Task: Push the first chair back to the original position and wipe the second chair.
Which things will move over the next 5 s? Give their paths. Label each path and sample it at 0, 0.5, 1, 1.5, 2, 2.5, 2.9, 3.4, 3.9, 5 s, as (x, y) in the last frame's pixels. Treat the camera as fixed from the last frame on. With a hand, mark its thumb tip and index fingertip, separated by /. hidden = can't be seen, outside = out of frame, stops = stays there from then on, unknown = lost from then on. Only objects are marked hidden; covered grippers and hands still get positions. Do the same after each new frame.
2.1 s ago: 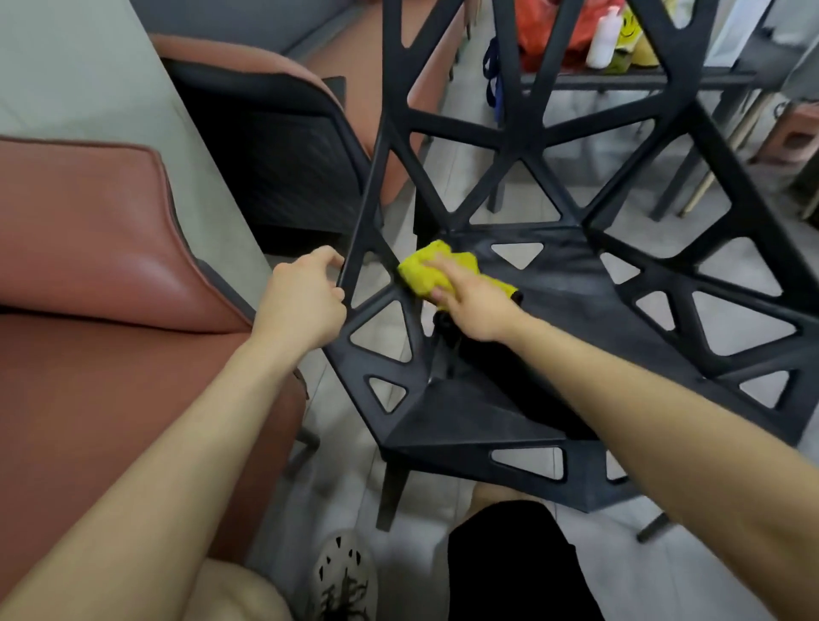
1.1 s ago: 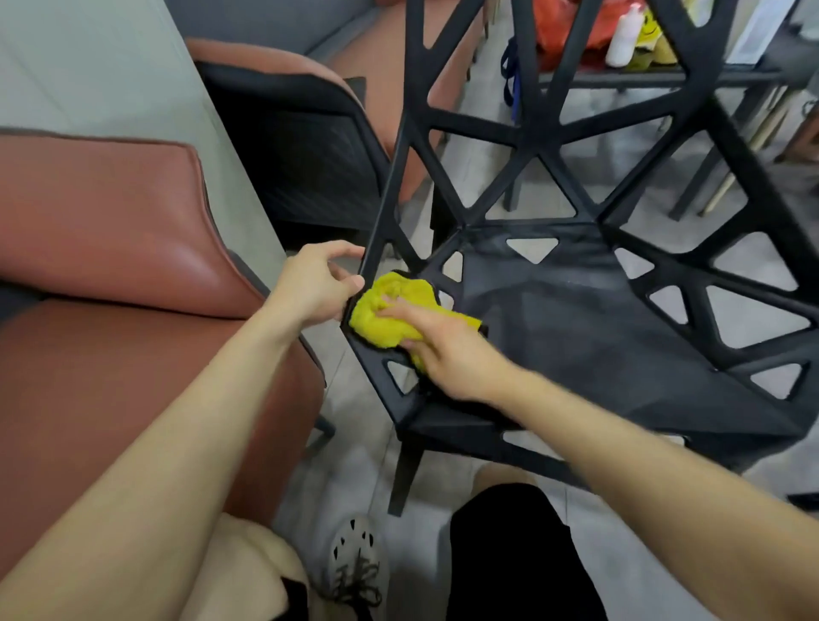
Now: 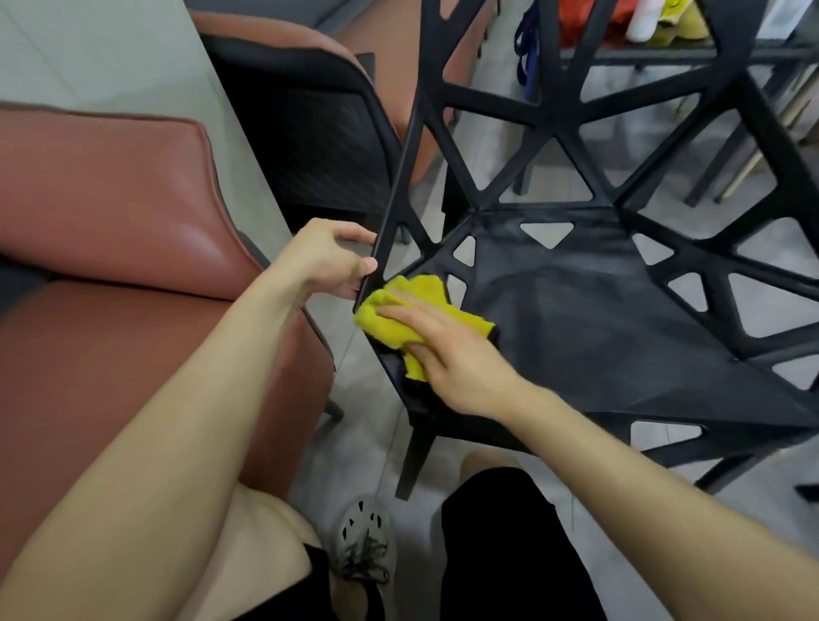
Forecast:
yellow cleaning cloth: (412, 316) (422, 350) (436, 363) (397, 325) (467, 262) (426, 251) (439, 137) (419, 98) (445, 147) (396, 197)
black lattice chair: (582, 269) (569, 267) (573, 270) (583, 271) (579, 268) (570, 248) (569, 237) (580, 231) (577, 236) (570, 252)
left hand: (373, 265)/(377, 247) (372, 266)/(378, 246) (373, 265)/(379, 245) (373, 261)/(376, 243) (370, 262)/(375, 242) (363, 270)/(368, 257) (364, 265)/(364, 266) (363, 271)/(361, 255) (364, 271)/(367, 258) (338, 292)/(358, 280)
right hand: (416, 342)/(385, 308) (435, 401)/(378, 377) (439, 422)/(385, 390) (394, 352)/(352, 309) (451, 286)/(434, 245) (446, 293)/(409, 263) (469, 154)/(446, 108) (437, 129)/(412, 86) (466, 188)/(441, 155) (416, 231)/(382, 204)

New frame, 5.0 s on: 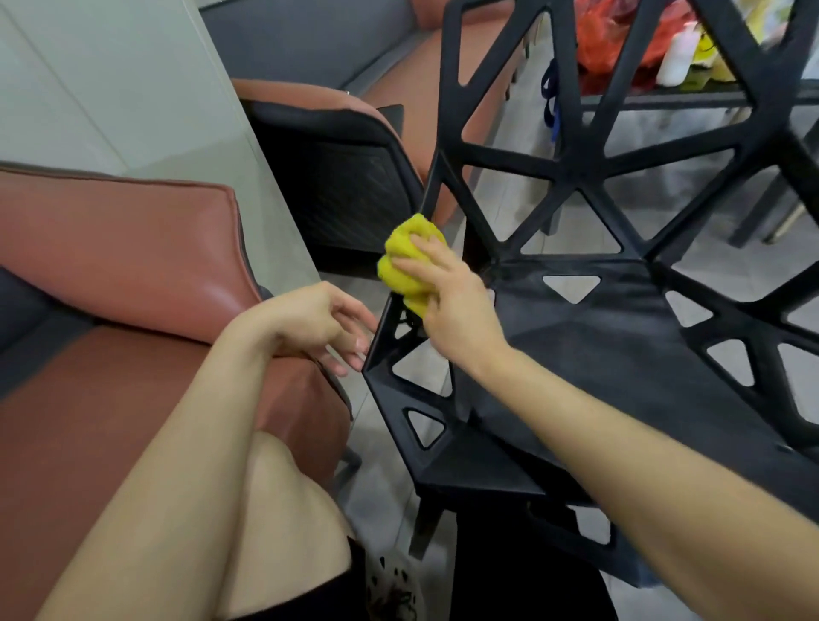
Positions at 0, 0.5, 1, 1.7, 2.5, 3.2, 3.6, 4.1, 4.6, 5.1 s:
yellow cleaning cloth: (409, 260) (419, 333) (435, 287) (506, 263) (493, 261) (511, 254) (522, 257) (599, 257) (507, 352) (533, 322)
black lattice chair: (595, 320) (595, 320) (595, 320) (598, 319) (603, 312) (593, 296) (593, 299) (584, 298) (597, 314) (591, 308)
left hand: (350, 351)/(370, 339) (324, 343)/(356, 326) (364, 307)/(378, 306) (390, 290)/(394, 298) (381, 299)/(381, 299) (389, 287)/(401, 291) (386, 286)/(399, 289) (402, 276)/(410, 281) stops
right hand: (429, 294)/(395, 267) (462, 368)/(411, 353) (465, 326)/(421, 302) (513, 296)/(495, 265) (500, 290)/(486, 263) (505, 282)/(499, 262) (510, 287)/(513, 270) (594, 290)/(592, 266) (497, 374)/(489, 361) (527, 339)/(521, 317)

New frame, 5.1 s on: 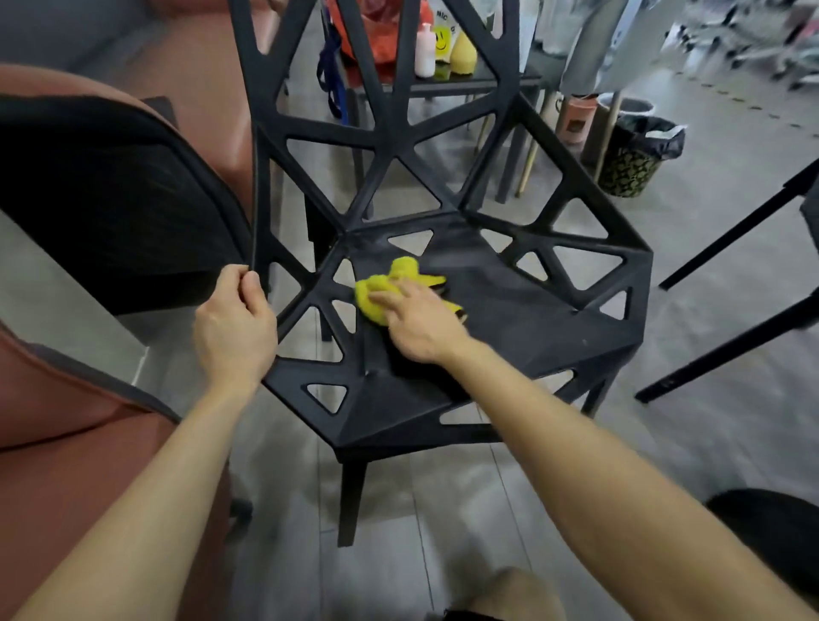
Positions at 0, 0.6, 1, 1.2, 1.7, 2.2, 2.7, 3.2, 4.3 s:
yellow cleaning cloth: (392, 291) (369, 349) (455, 354) (391, 392) (448, 397) (419, 413) (624, 300) (437, 396) (423, 276)
black lattice chair: (435, 262) (437, 266) (436, 270) (436, 272) (440, 281) (442, 286) (449, 291) (448, 294) (507, 277)
left hand: (247, 275)/(255, 282) (245, 277)/(267, 301) (247, 273)/(285, 291) (246, 276)/(286, 297) (249, 287)/(286, 303) (288, 402)/(319, 407) (295, 399)/(344, 398) (306, 400)/(351, 403) (343, 268)/(370, 278)
right hand: (391, 307)/(378, 289) (351, 383)/(342, 360) (435, 371)/(426, 355) (399, 428)/(380, 399) (454, 442)/(426, 411) (420, 455)/(401, 424) (633, 324)/(630, 295) (441, 428)/(439, 401) (423, 294)/(421, 273)

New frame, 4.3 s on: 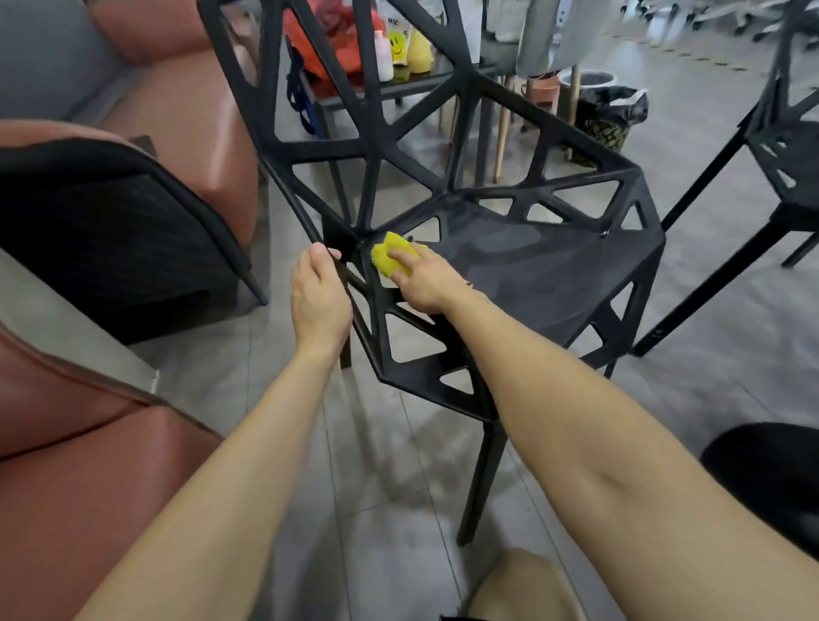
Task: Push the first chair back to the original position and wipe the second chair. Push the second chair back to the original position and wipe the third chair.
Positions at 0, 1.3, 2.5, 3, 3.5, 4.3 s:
yellow cleaning cloth: (394, 255) (705, 339) (727, 107) hidden hidden hidden
black lattice chair: (461, 237) (481, 156) (482, 95) (719, 104) hidden hidden
left hand: (310, 250)/(339, 258) (304, 481)/(351, 491) (295, 65)/(313, 36) (413, 49)/outside unknown
right hand: (395, 271)/(393, 254) (736, 328)/(710, 374) (747, 49)/(708, 160) unknown

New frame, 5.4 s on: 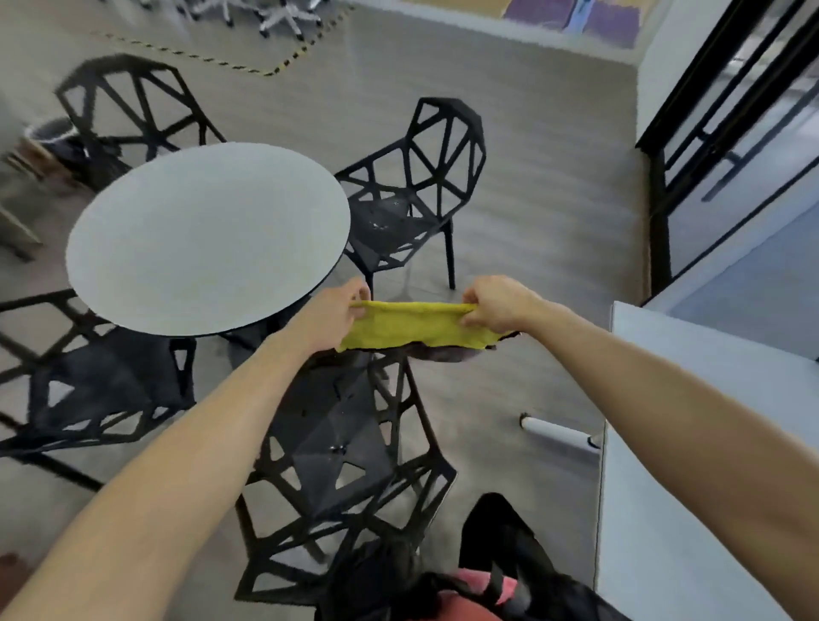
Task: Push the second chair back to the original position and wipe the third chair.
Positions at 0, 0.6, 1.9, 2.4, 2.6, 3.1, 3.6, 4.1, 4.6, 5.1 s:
yellow cleaning cloth: (416, 327) (325, 330) (328, 379) (353, 412) (340, 396) (288, 418) (335, 401) (363, 451) (271, 513) (261, 561)
left hand: (361, 309)/(364, 304) (266, 356)/(267, 364) (324, 397)/(329, 412) (384, 448)/(342, 478) (356, 407)/(326, 410) (282, 453)/(263, 466) (351, 416)/(317, 429) (335, 566)/(330, 565) (323, 619)/(307, 597) outside
right hand: (462, 322)/(477, 316) (359, 295)/(363, 287) (325, 354)/(331, 360) (366, 401)/(356, 412) (320, 390)/(307, 407) (281, 390)/(258, 394) (322, 375)/(281, 376) (371, 447)/(362, 444) (289, 509)/(267, 490) (282, 546)/(260, 553)

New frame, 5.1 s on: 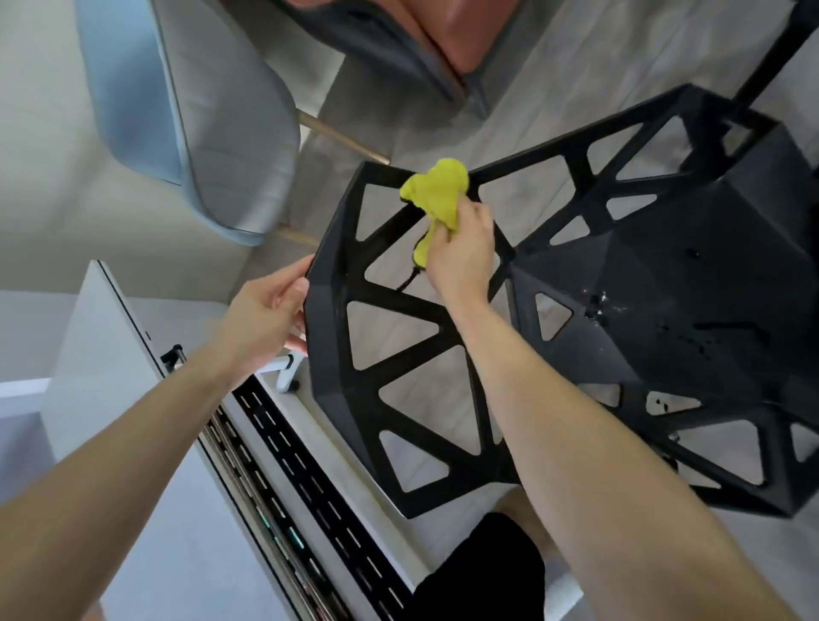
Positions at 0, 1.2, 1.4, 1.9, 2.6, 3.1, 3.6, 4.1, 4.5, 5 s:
yellow cleaning cloth: (435, 198) (432, 189) (405, 213) (370, 156) (413, 215) (382, 176) (337, 249) (394, 275) (349, 245) (352, 336)
left hand: (309, 280)/(326, 253) (301, 261)/(327, 252) stops
right hand: (445, 225)/(448, 196) (425, 217)/(428, 200) (414, 239)/(411, 214) (394, 204)/(370, 150) (417, 253)/(403, 200) (401, 210)/(389, 162) (364, 298)/(325, 252) (411, 292)/(392, 253) (374, 284)/(343, 242) (383, 379)/(333, 342)

